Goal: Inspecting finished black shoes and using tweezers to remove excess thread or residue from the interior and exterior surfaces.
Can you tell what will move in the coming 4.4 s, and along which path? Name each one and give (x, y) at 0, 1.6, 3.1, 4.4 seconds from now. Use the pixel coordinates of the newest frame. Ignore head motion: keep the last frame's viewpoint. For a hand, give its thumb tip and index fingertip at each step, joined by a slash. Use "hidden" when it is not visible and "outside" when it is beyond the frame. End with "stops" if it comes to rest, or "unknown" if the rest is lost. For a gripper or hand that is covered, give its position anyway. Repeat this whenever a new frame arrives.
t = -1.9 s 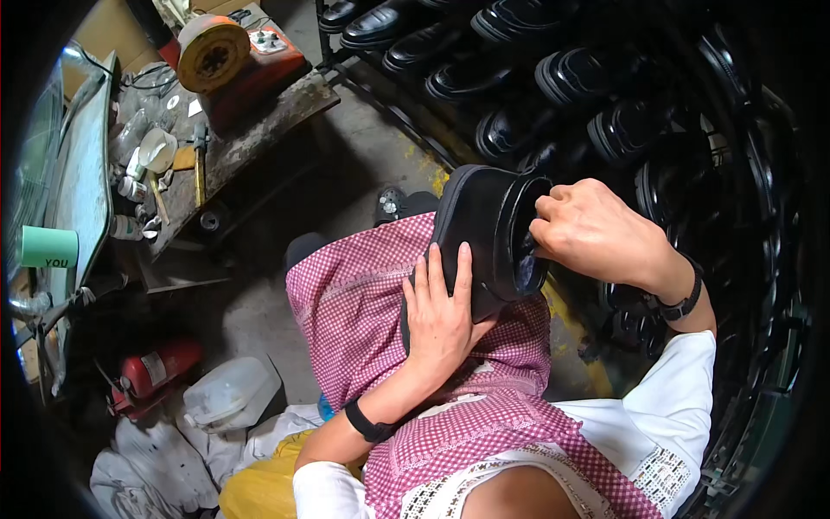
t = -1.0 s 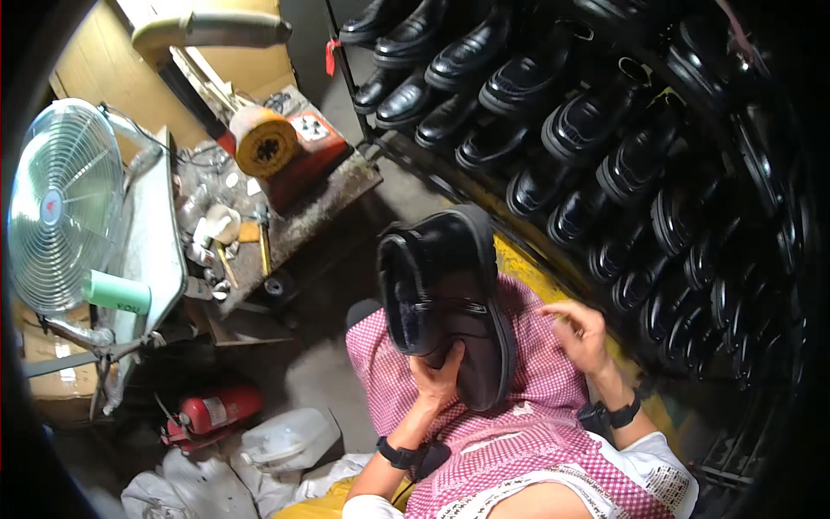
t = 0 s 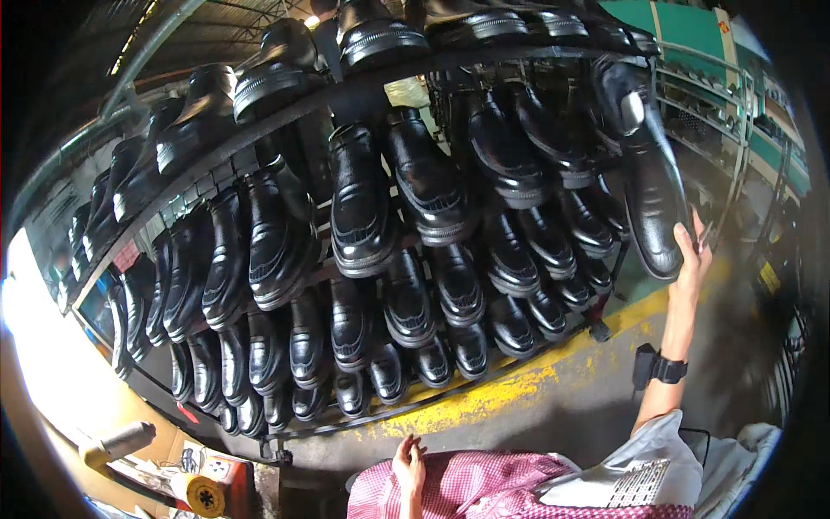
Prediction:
black leather ankle boot: (645, 169) (599, 117) hidden hidden
black leather ankle boot: (555, 136) (563, 130) (301, 450) (328, 508)
left hand: (413, 446)/(411, 435) (431, 458)/(426, 449) unknown
right hand: (680, 225)/(686, 204) (596, 142)/(586, 143) (376, 447)/(372, 468) (386, 495)/(376, 484)

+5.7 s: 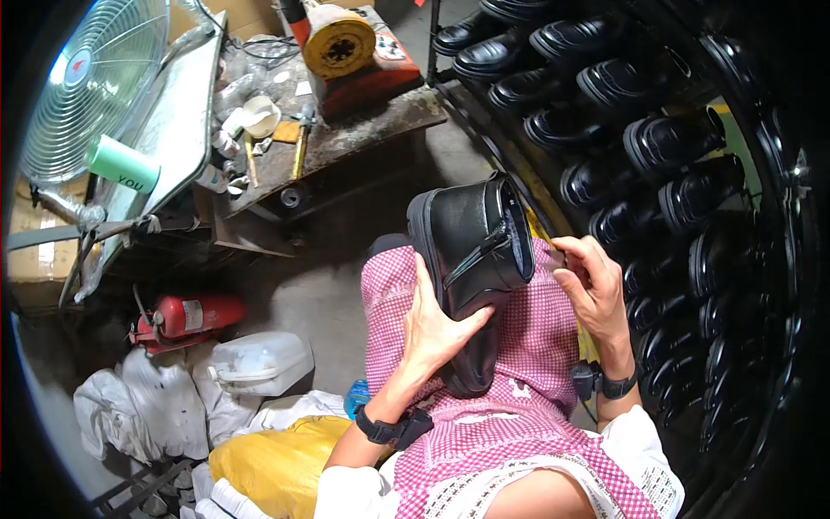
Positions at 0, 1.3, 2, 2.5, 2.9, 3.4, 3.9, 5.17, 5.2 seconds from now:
black leather ankle boot: (469, 272) (484, 281) (473, 286) (475, 286) (457, 292) (471, 246) (737, 262) hidden hidden
small metal tweezers (thread snips): (560, 256) (537, 263) (534, 269) (521, 272) (591, 244) hidden hidden hidden hidden
left hand: (485, 311)/(412, 253) (497, 322)/(434, 258) (481, 330)/(423, 267) (483, 330)/(427, 269) (464, 334)/(412, 269) (446, 296)/(442, 256) (569, 285)/(576, 236) (540, 296)/(548, 288) (541, 297)/(551, 289)
right hand: (554, 272)/(560, 244) (540, 268)/(550, 256) (552, 283)/(558, 263) (530, 281)/(542, 272) (573, 258)/(595, 233) (545, 337)/(555, 266) (698, 388)/(716, 330) unknown

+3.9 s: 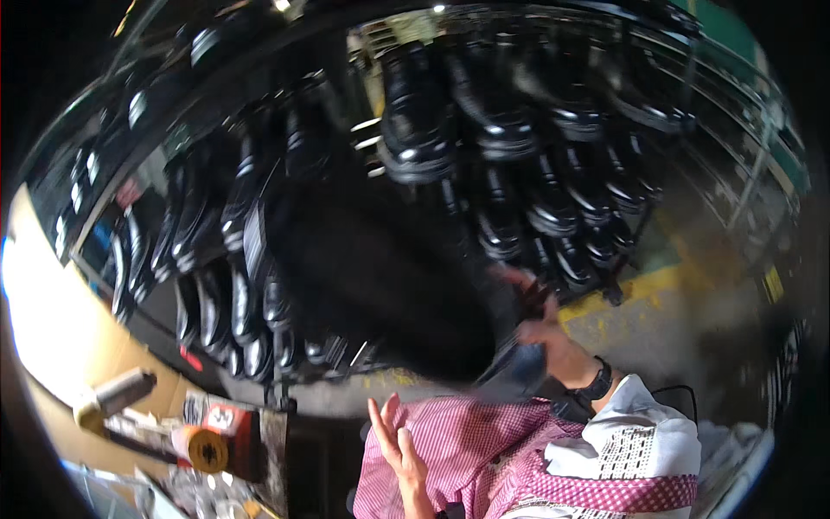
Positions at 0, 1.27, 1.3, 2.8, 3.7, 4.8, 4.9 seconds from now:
black leather ankle boot: (396, 285) (624, 88) (624, 88) hidden hidden hidden hidden
black leather ankle boot: (562, 91) (572, 85) (570, 87) (371, 479) (390, 459) (391, 444) (393, 443)
small metal tweezers (thread snips): hidden hidden hidden (393, 441) hidden (381, 415) (386, 415)
left hand: (399, 426)/(371, 401) (441, 411)/(437, 401) (442, 411)/(438, 400) (414, 485)/(393, 477) (433, 471)/(373, 471) (447, 462)/(376, 465) (448, 462)/(376, 465)
right hand: (511, 348)/(481, 288) (603, 106)/(597, 125) (605, 104)/(600, 122) (390, 459)/(368, 449) (383, 418)/(388, 416) (389, 409)/(379, 403) (397, 411)/(384, 403)

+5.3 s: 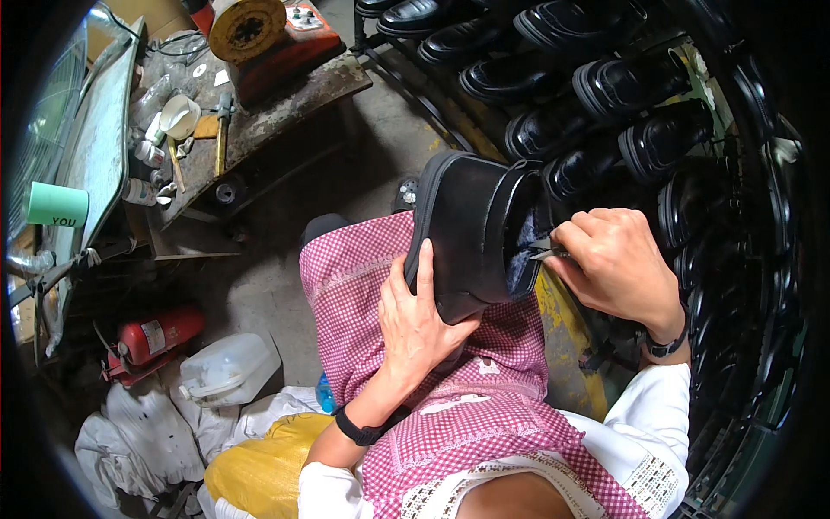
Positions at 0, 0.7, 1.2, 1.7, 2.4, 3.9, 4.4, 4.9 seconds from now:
black leather ankle boot: (471, 244) (455, 249) (442, 183) (756, 390) (793, 326) stops
black leather ankle boot: (786, 256) (786, 256) (786, 256) (786, 256) (786, 256) (603, 228) (430, 241) (434, 242)
small metal tweezers (thread snips): (547, 253) (610, 230) hidden hidden hidden hidden (563, 290) (548, 276)
left hand: (470, 316)/(427, 241) (453, 305)/(408, 238) (479, 269)/(457, 227) (526, 254)/(531, 223) (490, 251)/(497, 236) (484, 244)/(489, 226) (394, 273)/(404, 262) (356, 283)/(366, 309)
right hand: (559, 260)/(570, 243) (586, 231)/(600, 203) (504, 314)/(532, 232) (702, 426)/(714, 399) (790, 348)/(792, 349) (643, 344)/(639, 276) (528, 303)/(522, 239) (515, 291)/(507, 238)

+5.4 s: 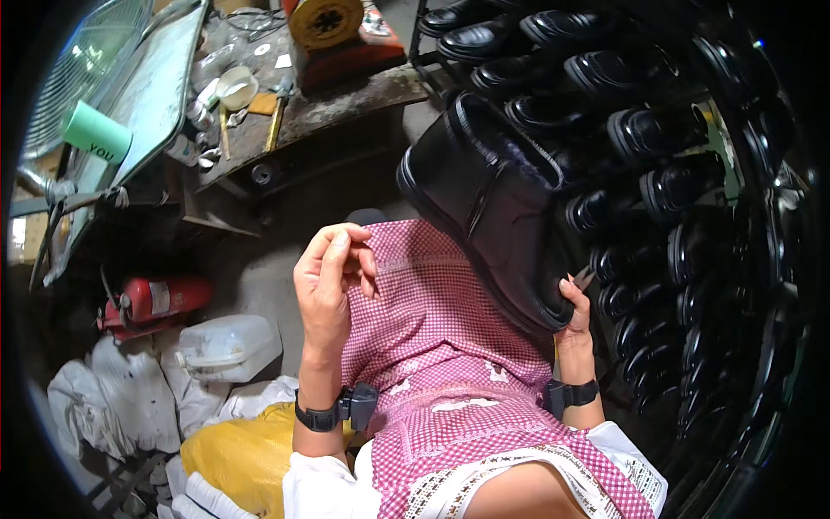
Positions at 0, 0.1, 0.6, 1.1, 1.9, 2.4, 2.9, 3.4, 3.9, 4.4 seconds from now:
black leather ankle boot: (495, 214) (507, 203) (543, 185) (773, 327) (787, 304) (789, 296) hidden hidden hidden hidden
black leather ankle boot: (774, 230) (774, 230) (774, 230) (774, 230) (774, 230) (774, 230) (774, 230) (757, 247) (783, 262) (677, 237)
small metal tweezers (thread snips): (582, 279) (581, 279) hidden hidden hidden (757, 362) (750, 331) (739, 301) hidden hidden
right hand: (564, 285)/(542, 266) (565, 283)/(540, 272) (587, 274)/(556, 261) (695, 404)/(711, 381) (773, 345)/(769, 339) (770, 334)/(774, 337) (754, 272)/(770, 266) (749, 288)/(755, 272) (729, 315)/(727, 306) (584, 331)/(598, 282)

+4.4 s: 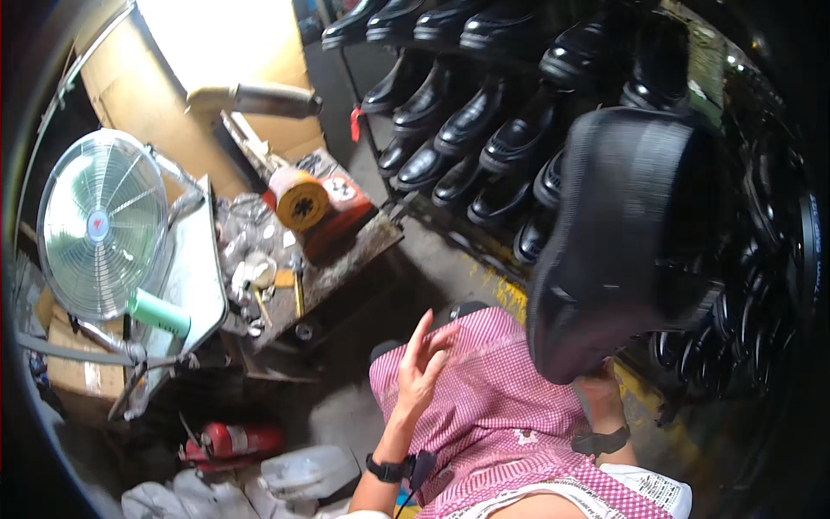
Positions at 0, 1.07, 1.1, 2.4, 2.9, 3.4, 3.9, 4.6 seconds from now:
black leather ankle boot: (622, 247) (422, 346) (427, 346) (474, 356) (472, 355) (473, 354) (474, 354) (492, 345)
small metal tweezers (thread snips): hidden (468, 352) (469, 352) (541, 318) (502, 358) (498, 357) (496, 357) (523, 346)
left hand: (448, 352)/(426, 313) (448, 392)/(414, 359) (448, 392)/(411, 356) (487, 397)/(450, 349) (486, 400)/(456, 356) (486, 399)/(457, 357) (485, 400)/(458, 357) (501, 399)/(464, 348)
right hand: (580, 372)/(583, 324) (454, 359)/(461, 356) (454, 361)/(463, 360) (536, 326)/(534, 328) (495, 367)/(504, 348) (493, 367)/(501, 348) (491, 366)/(499, 350) (535, 345)/(541, 329)

